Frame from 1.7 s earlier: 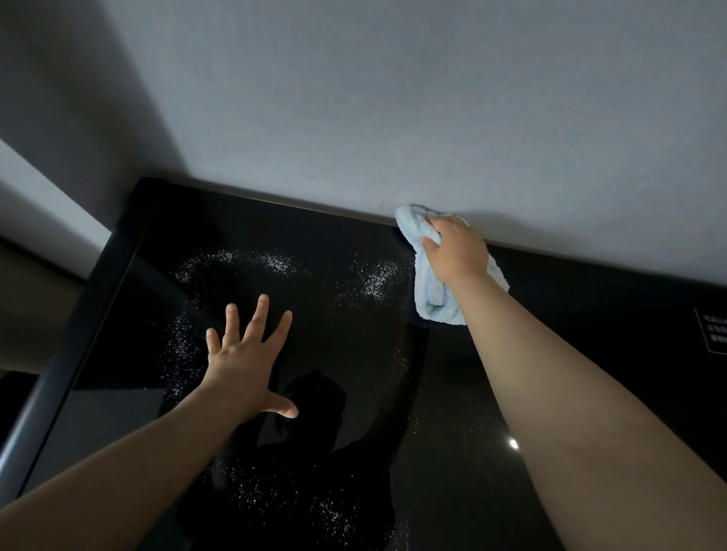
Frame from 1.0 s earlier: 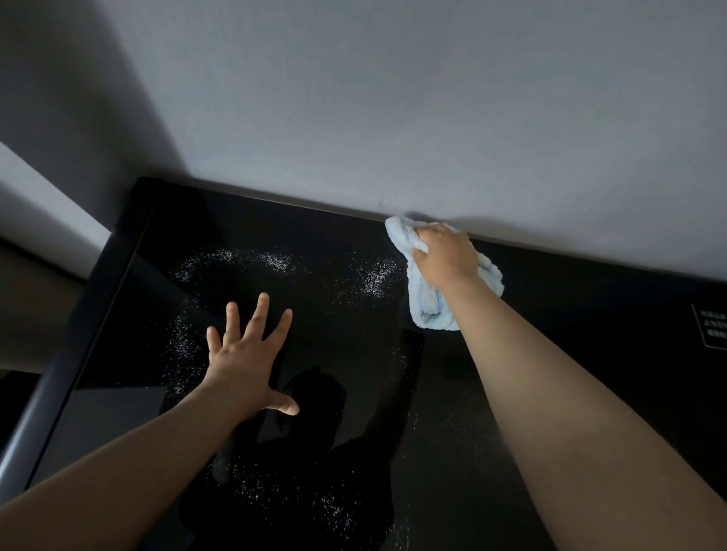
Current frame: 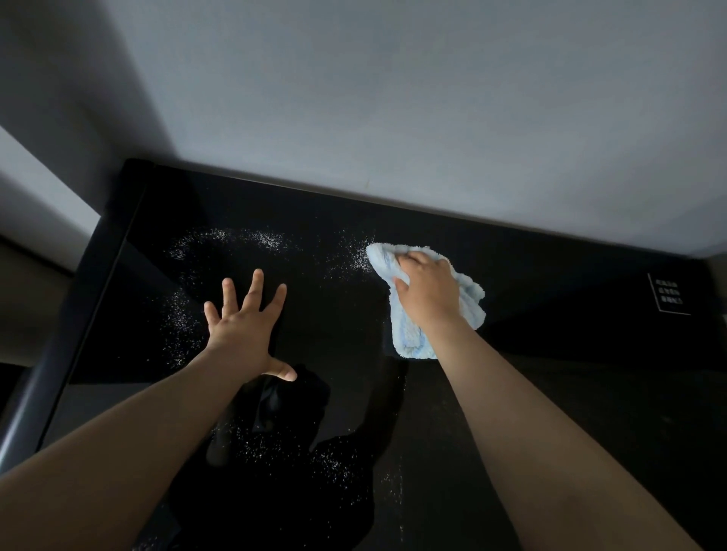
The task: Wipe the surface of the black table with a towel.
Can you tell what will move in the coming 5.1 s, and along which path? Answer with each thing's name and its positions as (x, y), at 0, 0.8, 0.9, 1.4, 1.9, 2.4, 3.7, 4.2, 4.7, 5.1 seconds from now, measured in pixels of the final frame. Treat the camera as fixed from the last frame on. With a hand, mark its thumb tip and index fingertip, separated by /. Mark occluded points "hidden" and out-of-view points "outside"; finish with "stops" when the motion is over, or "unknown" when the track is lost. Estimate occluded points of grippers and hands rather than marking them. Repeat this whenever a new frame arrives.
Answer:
light blue towel: (420, 300) (418, 353) (419, 361) (416, 405) (415, 454) (413, 512) outside outside outside outside
left hand: (298, 378)/(281, 281) (296, 380)/(281, 282) (296, 380)/(281, 282) (295, 381)/(282, 291) (267, 515)/(269, 385) (255, 530)/(266, 393) (253, 539)/(268, 397) (253, 539)/(268, 399) (255, 533)/(257, 423) outside/(245, 473)
right hand: (397, 276)/(399, 260) (394, 330)/(398, 306) (394, 336)/(398, 311) (393, 382)/(397, 353) (393, 428)/(396, 394) (393, 482)/(395, 441) outside outside outside outside

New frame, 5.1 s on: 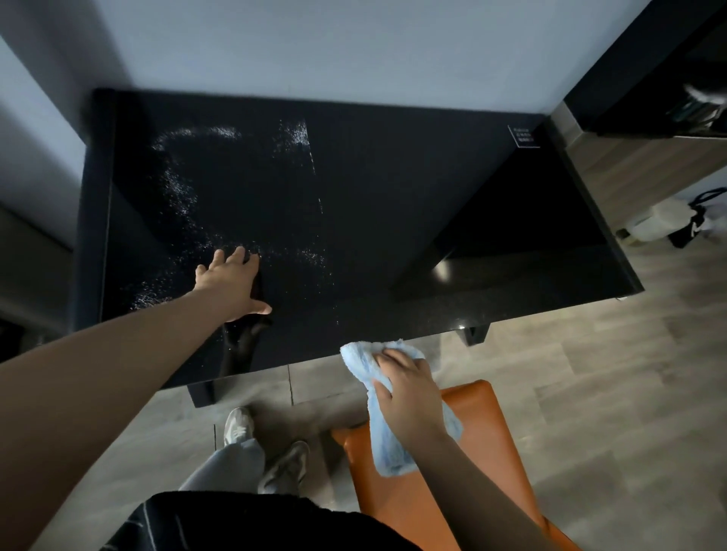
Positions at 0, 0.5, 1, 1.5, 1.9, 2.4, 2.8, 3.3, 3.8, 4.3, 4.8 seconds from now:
light blue towel: (398, 402) (349, 298) (317, 224) (325, 148) (320, 125) (315, 121) (317, 127) (319, 144) (325, 162) (327, 180) (332, 205)
left hand: (272, 308)/(255, 250) (214, 272)/(196, 221) (199, 245)/(183, 187) (230, 216)/(204, 153) (235, 228)/(203, 164) stops
right hand: (375, 374)/(374, 353) (332, 272)/(331, 253) (300, 196)/(305, 177) (308, 123)/(310, 115) (304, 103)/(307, 95) (296, 98)/(299, 93) (296, 107)/(296, 100) (299, 127)/(299, 116) (303, 146)/(301, 135) (308, 166)/(305, 152) (313, 194)/(309, 175)

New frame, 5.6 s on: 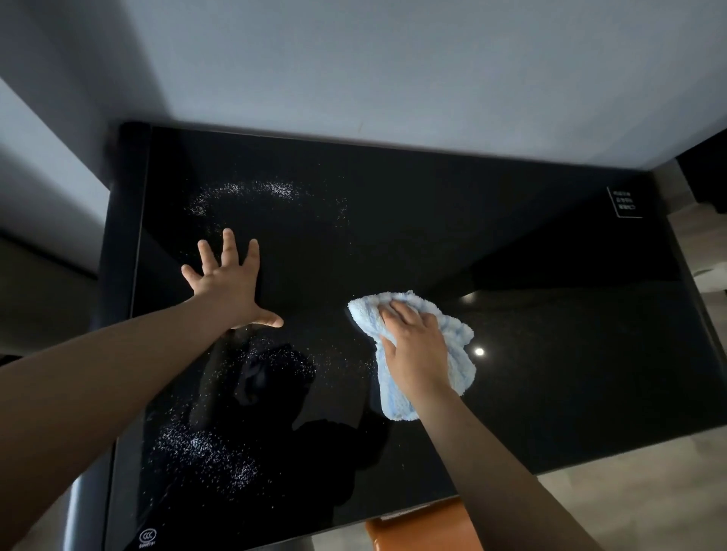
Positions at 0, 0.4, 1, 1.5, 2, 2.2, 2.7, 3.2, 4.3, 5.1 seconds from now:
light blue towel: (410, 351) (413, 379) (415, 423) (418, 468) (416, 532) outside outside (429, 520) (364, 201) (358, 175)
left hand: (287, 326)/(254, 239) (274, 423)/(256, 305) (268, 437)/(256, 313) (266, 440)/(257, 315) (266, 444)/(258, 317) (264, 446)/(259, 319) (262, 448)/(258, 319) (262, 433)/(257, 312) (242, 342)/(212, 242) (245, 341)/(207, 239)
right hand: (387, 334)/(384, 303) (389, 361)/(386, 328) (391, 409)/(391, 373) (395, 445)/(394, 406) (394, 503)/(396, 456) (381, 538)/(393, 482) outside/(398, 537) (421, 488)/(425, 446) (352, 168)/(350, 161) (337, 145)/(339, 136)

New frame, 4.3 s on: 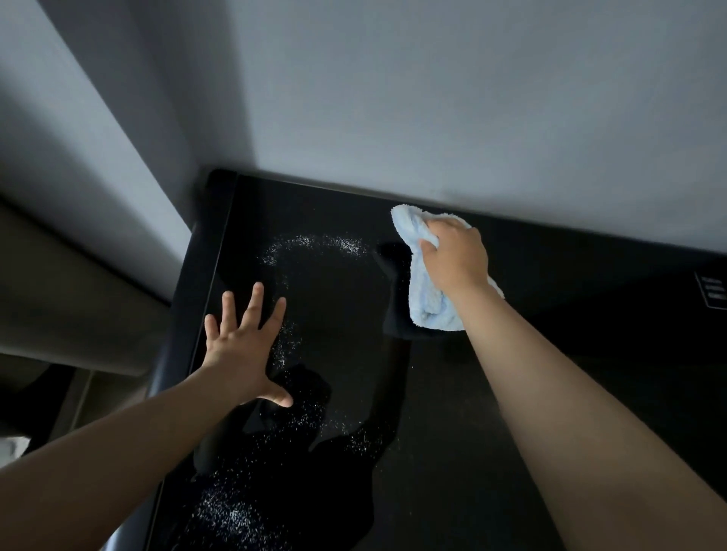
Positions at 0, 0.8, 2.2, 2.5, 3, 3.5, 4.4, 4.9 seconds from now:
light blue towel: (436, 270) (428, 238) (430, 304) (431, 328) (432, 373) (431, 413) (425, 493) (424, 536)
left hand: (294, 406)/(279, 295) (297, 406)/(276, 293) (296, 407)/(280, 295) (295, 406)/(281, 296) (295, 409)/(281, 296) (295, 411)/(282, 297) (286, 441)/(278, 324) (273, 510)/(256, 378)
right hand: (429, 237)/(426, 228) (411, 207)/(412, 197) (409, 279)/(409, 262) (408, 303)/(407, 283) (409, 351)/(407, 323) (406, 389)/(407, 355) (403, 462)/(400, 423) (399, 507)/(399, 462)

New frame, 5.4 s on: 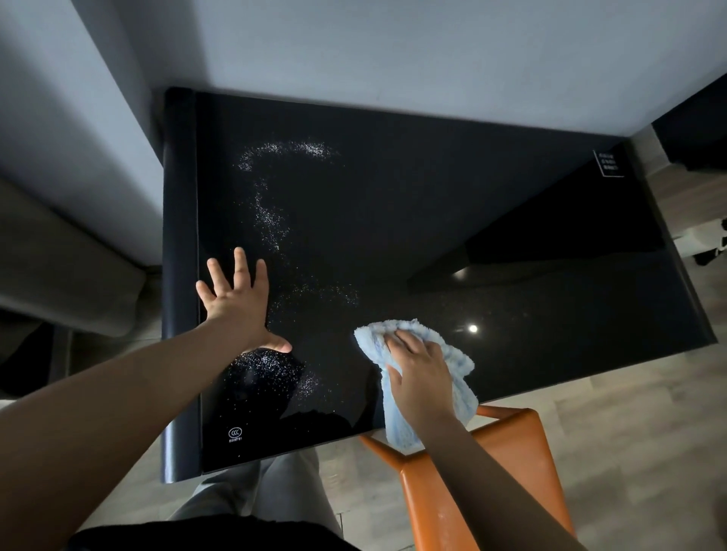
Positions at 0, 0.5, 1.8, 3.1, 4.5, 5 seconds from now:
light blue towel: (415, 378) (418, 423) (444, 473) (356, 143) (350, 159) (352, 171)
left hand: (295, 351)/(257, 259) (296, 353)/(259, 260) (295, 353)/(259, 258) (266, 275)/(230, 198) stops
right hand: (393, 360)/(387, 330) (395, 409)/(394, 373) (431, 443)/(428, 412) (338, 114)/(341, 103) (330, 139)/(320, 120) (329, 152)/(323, 130)

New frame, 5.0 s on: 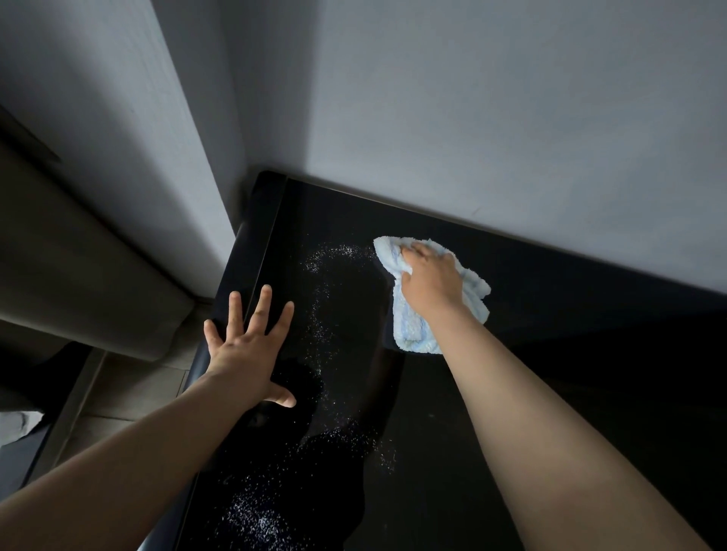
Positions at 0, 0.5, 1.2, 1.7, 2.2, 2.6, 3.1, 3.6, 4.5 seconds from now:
light blue towel: (427, 294) (424, 317) (420, 359) (420, 392) (417, 428) (413, 465) (409, 520) outside outside
left hand: (295, 409)/(289, 302) (296, 408)/(289, 301) (297, 410)/(290, 301) (297, 409)/(290, 301) (297, 404)/(289, 304) (286, 447)/(272, 357) outside/(261, 406) outside/(261, 410) outside/(259, 410)
right hand: (407, 269)/(406, 242) (405, 291)/(404, 263) (398, 331)/(399, 299) (394, 365)/(395, 328) (393, 398)/(393, 359) (389, 433)/(390, 391) (383, 486)/(385, 436) (378, 538)/(380, 483) outside

